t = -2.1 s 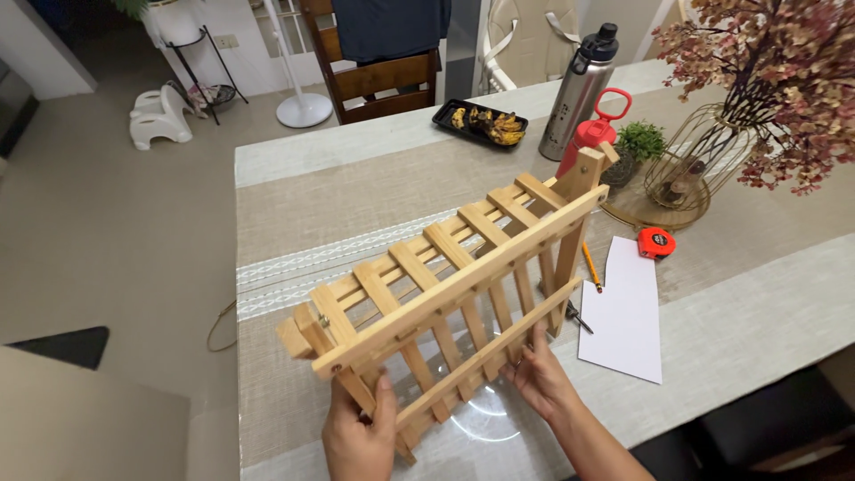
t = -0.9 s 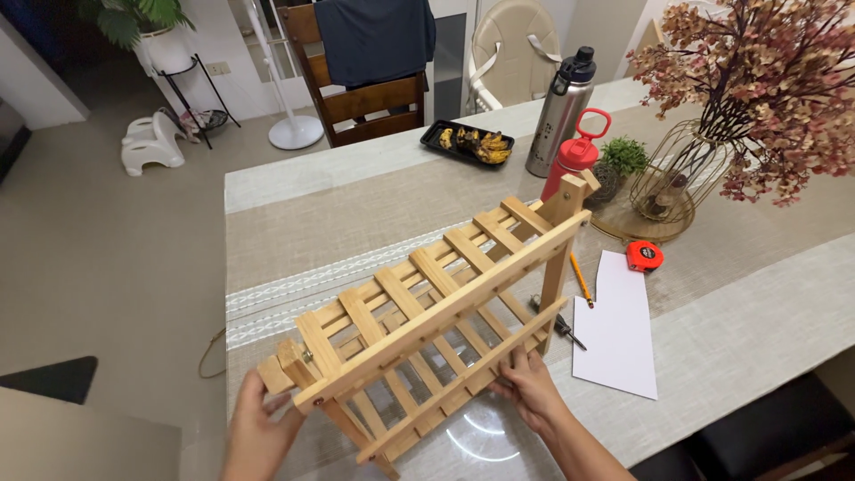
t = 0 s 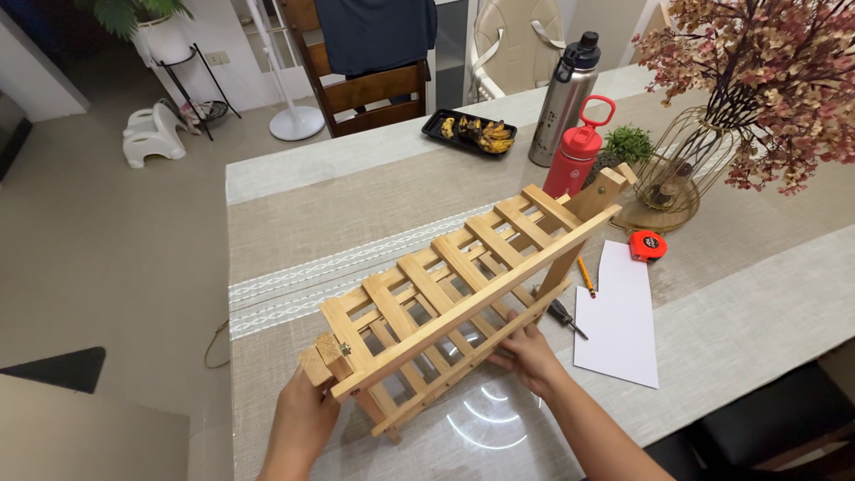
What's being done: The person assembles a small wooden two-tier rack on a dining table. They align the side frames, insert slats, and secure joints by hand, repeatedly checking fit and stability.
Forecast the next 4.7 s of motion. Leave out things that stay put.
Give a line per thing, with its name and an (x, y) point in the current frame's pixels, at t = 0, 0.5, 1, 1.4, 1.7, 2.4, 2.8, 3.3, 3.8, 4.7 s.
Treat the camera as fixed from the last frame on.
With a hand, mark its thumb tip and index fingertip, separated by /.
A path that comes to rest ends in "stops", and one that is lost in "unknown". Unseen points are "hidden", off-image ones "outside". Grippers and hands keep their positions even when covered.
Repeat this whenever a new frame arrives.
wooden two-tier slatted rack: (454, 301) (454, 302) (454, 302) (458, 303) (465, 296) (447, 267) (438, 289) (425, 282) (419, 284) (383, 285)
left hand: (336, 390)/(333, 375) (355, 389)/(349, 347) (350, 316)/(349, 301) (372, 324)/(377, 331) (351, 332)/(366, 347) (397, 389)/(412, 379) (445, 391)/(448, 381) (452, 396)/(439, 379) (350, 363)/(364, 359) (373, 388)/(379, 381)
right hand: (498, 329)/(512, 313) (542, 355)/(535, 348) (518, 367)/(507, 353) (493, 369)/(525, 333) (492, 346)/(509, 307) (456, 266)/(445, 251) (462, 269)/(440, 258) (471, 219)/(462, 222) (550, 334)/(562, 282) (502, 292)/(502, 253)

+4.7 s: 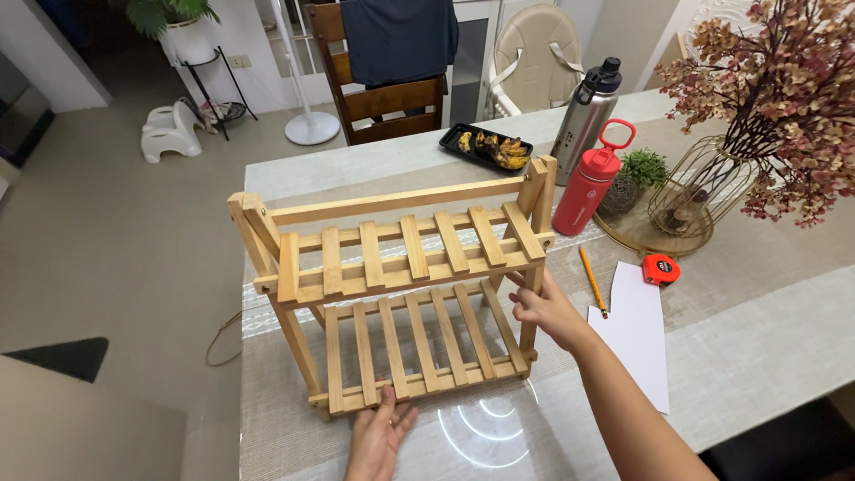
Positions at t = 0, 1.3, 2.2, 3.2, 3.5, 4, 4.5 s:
wooden two-tier slatted rack: (401, 287) (391, 281) (387, 286) (402, 281) (411, 279) (422, 277) (412, 279)
black-handled screwdriver: (589, 315) (589, 315) (600, 320) (606, 318) stops
left hand: (386, 388)/(391, 382) (407, 377)/(389, 347) (392, 387)/(378, 352) (320, 323)/(294, 305) (315, 319)/(309, 305) (318, 302)/(326, 309) (300, 330)/(301, 321)
right hand: (518, 299)/(519, 262) (442, 378)/(440, 356) (597, 355)/(615, 321) (506, 287)/(515, 265) (507, 270)/(505, 267) (513, 224)/(510, 247) (508, 291)/(505, 278)

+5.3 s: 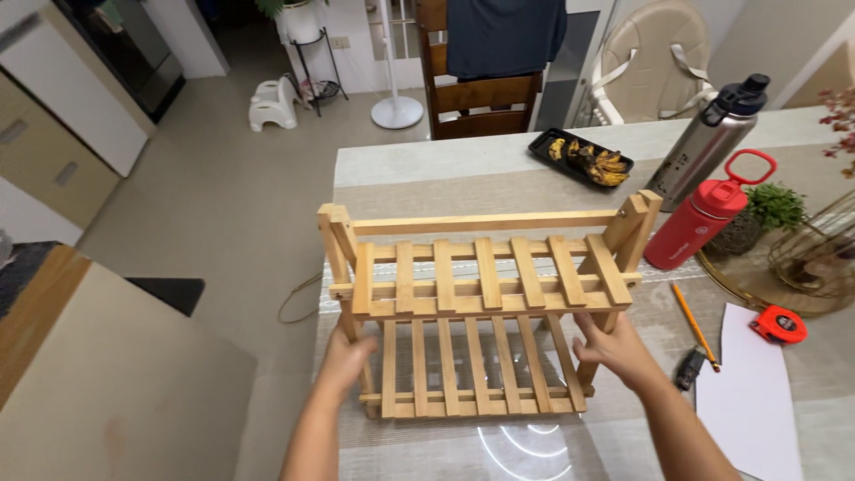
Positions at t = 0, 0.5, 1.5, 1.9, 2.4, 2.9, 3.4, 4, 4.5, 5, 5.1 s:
wooden two-tier slatted rack: (478, 305) (484, 312) (484, 312) (491, 295) (483, 287) (468, 268) (455, 296) (451, 302) (451, 307) stops
left hand: (371, 342)/(367, 313) (282, 319)/(248, 288) (327, 282)/(317, 267) (387, 250)/(377, 236) (633, 196)/(622, 191) (616, 220)/(607, 211) (606, 217)/(600, 216) (603, 222)/(601, 213) (600, 229)/(598, 220) stops
right hand: (575, 317)/(582, 316) (683, 297)/(695, 245) (667, 234)/(662, 200) (648, 239)/(644, 204) (624, 242)/(630, 200) (603, 250)/(623, 220) (615, 245)/(618, 227) stops

